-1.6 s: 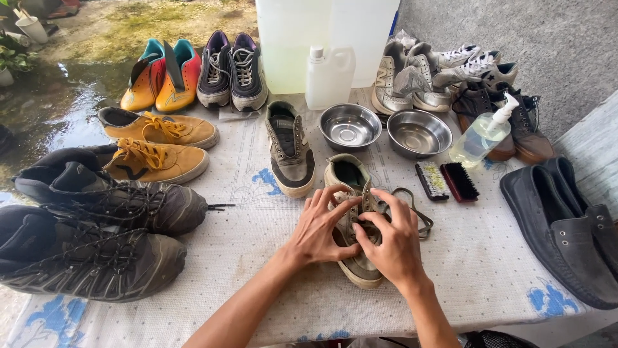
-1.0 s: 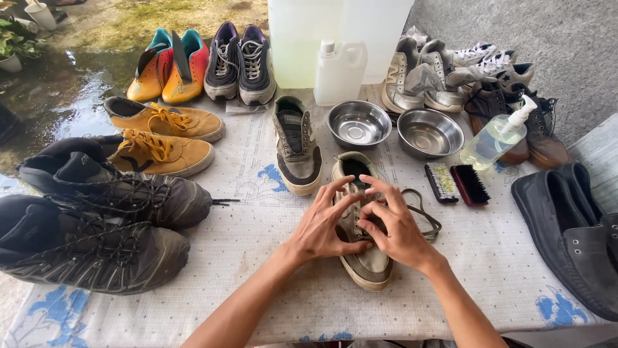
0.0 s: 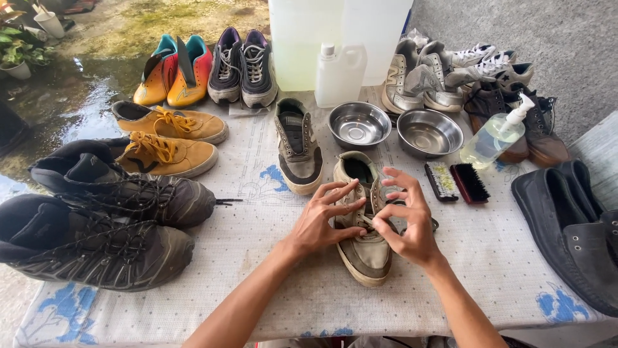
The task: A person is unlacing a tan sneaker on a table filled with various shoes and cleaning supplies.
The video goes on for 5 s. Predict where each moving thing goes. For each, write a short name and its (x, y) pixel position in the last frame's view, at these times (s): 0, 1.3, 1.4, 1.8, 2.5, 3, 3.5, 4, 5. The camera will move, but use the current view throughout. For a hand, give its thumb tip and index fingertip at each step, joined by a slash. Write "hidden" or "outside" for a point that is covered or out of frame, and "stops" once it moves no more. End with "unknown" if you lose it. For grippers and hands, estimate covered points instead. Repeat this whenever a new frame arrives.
olive shoelace: (374, 220) (375, 218) (374, 218) (376, 220) (381, 217) (392, 216) (377, 219) (376, 219) (401, 214)
right hand: (371, 220)/(379, 224) (363, 214)/(367, 215) (369, 210)/(373, 210) (365, 219)/(364, 205) (375, 207)/(378, 208) (444, 186)/(436, 186) (369, 210)/(378, 201) (373, 209)/(376, 210) (464, 182)/(464, 186)

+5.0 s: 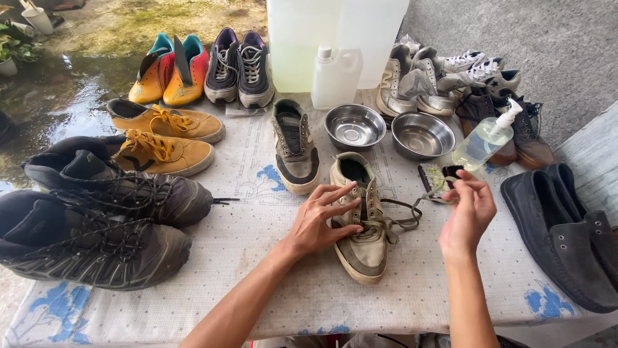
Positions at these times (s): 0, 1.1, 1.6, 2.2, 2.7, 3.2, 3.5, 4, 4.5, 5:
olive shoelace: (398, 213) (375, 222) (376, 221) (374, 226) (377, 223) (375, 221) (374, 220) (381, 212) (375, 218) (378, 212)
left hand: (361, 228)/(360, 203) (361, 239)/(363, 218) (360, 231)/(365, 213) (361, 236)/(366, 215) (363, 232)/(364, 211) stops
right hand: (459, 182)/(459, 186) (358, 226)/(364, 223) (361, 224)/(366, 225) (357, 230)/(368, 228) (361, 225)/(372, 225) (373, 215)/(378, 218) (357, 221)/(366, 218) (396, 192)/(399, 196) (359, 219)/(365, 218) (394, 193)/(397, 194)

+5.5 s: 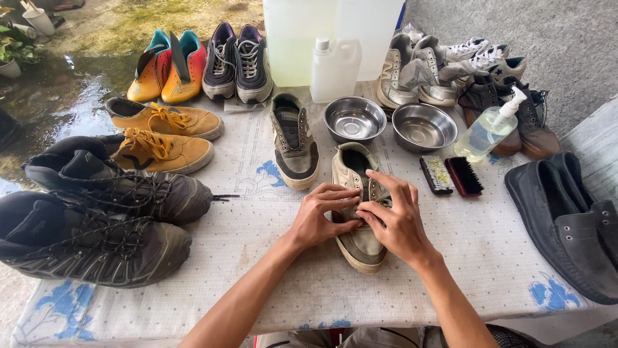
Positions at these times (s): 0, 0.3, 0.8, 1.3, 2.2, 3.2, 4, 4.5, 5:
olive shoelace: (372, 211) (375, 208) (367, 209) (373, 208) (368, 213) (388, 213) (381, 210) (359, 208) (347, 208)
left hand: (360, 223)/(360, 201) (359, 221)/(359, 201) (357, 222)/(359, 201) (359, 222)/(359, 200) (361, 221)/(360, 201) (359, 222)/(366, 204) (363, 219)/(358, 219) (298, 167)/(301, 191) (291, 178)/(281, 200)
right hand: (357, 210)/(363, 208) (383, 196)/(386, 200) (356, 213)/(358, 209) (382, 196)/(383, 198) (363, 205)/(370, 207) (404, 177)/(408, 181) (383, 208)/(380, 164) (405, 190)/(420, 190) (374, 205)/(382, 210)

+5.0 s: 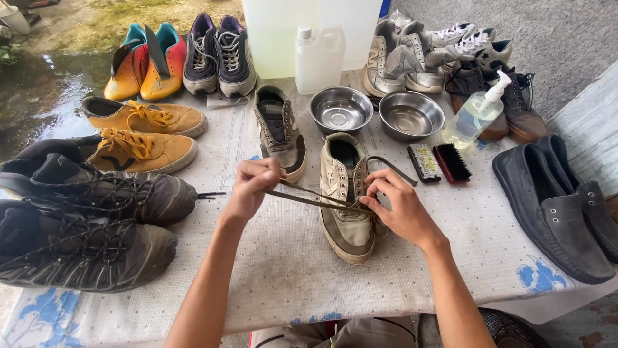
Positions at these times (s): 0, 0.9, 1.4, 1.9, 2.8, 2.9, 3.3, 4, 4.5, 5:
tan sneaker: (347, 199) (347, 198) (347, 199) (347, 200) (355, 198) (354, 197) (363, 198) (336, 242) stops
olive shoelace: (333, 201) (292, 202) (339, 204) (341, 207) (328, 198) (347, 199) (367, 202) (359, 225) stops
left hand: (273, 173)/(265, 195) (362, 227)/(365, 190) (347, 209)/(322, 218) (314, 206)/(326, 194) (302, 182)/(303, 166) (335, 187)/(341, 176) (346, 185)/(368, 179) (336, 212)/(331, 211) (346, 229)/(348, 208) (345, 225)/(347, 214)
right hand: (360, 197)/(369, 201) (376, 201)/(342, 213) (350, 201)/(368, 209) (356, 208)/(361, 213) (376, 203)/(379, 208) (378, 200)/(376, 205) (391, 199)/(391, 203) (363, 198)/(365, 199) (356, 209)/(356, 206) (357, 215)/(351, 207)

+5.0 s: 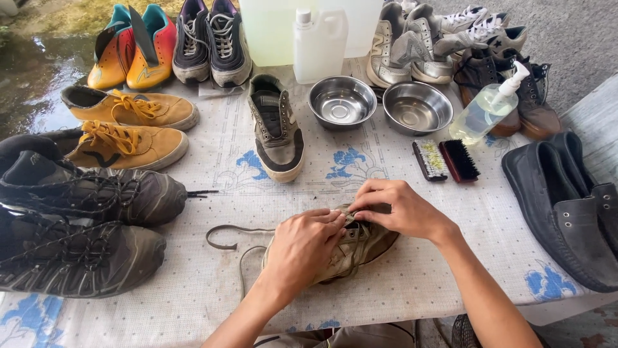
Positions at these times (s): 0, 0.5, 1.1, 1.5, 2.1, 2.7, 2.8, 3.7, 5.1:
tan sneaker: (333, 246) (318, 235) (319, 229) (317, 227) (314, 227) stops
olive shoelace: (355, 232) (351, 212) (341, 224) (344, 213) (341, 218) (337, 214) (339, 214) (336, 222) (338, 211)
left hand: (342, 231)/(345, 218) (314, 208)/(326, 198) (318, 214)/(326, 207) (317, 213)/(326, 206) (308, 212)/(322, 205) (308, 211)/(317, 206) (307, 211)/(317, 207) (320, 219)/(322, 210) (319, 218)/(323, 212)
right hand: (356, 220)/(349, 211) (370, 180)/(367, 183) (339, 200)/(338, 204) (357, 182)/(357, 188) (348, 192)/(347, 193) (338, 194)/(329, 181) (339, 196)/(338, 196) (336, 202)/(331, 199) (354, 179)/(352, 164)

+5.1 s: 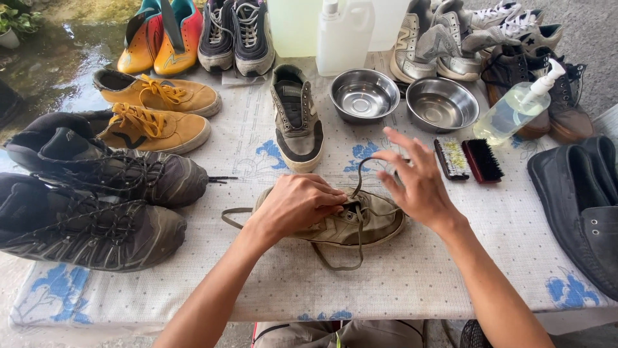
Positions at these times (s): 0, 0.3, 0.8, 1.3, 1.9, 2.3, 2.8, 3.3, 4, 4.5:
olive shoelace: (357, 203) (357, 209) (393, 189) (359, 205) (367, 208) (367, 207) (362, 208) (364, 202) (367, 197) (365, 197)
left hand: (338, 209)/(342, 204) (338, 209)/(343, 204) (334, 208)/(338, 204) (337, 192)/(340, 192) (363, 259)/(349, 235) (353, 200)/(325, 213) (349, 203)/(350, 200) stops
right hand: (376, 172)/(374, 157) (357, 195)/(356, 191) (417, 147)/(417, 147) (361, 195)/(365, 198) (368, 226)/(374, 215) (371, 229)/(380, 237) (358, 205)/(363, 202) (371, 205)/(376, 205) (378, 198)/(381, 196) (371, 188)/(374, 188)

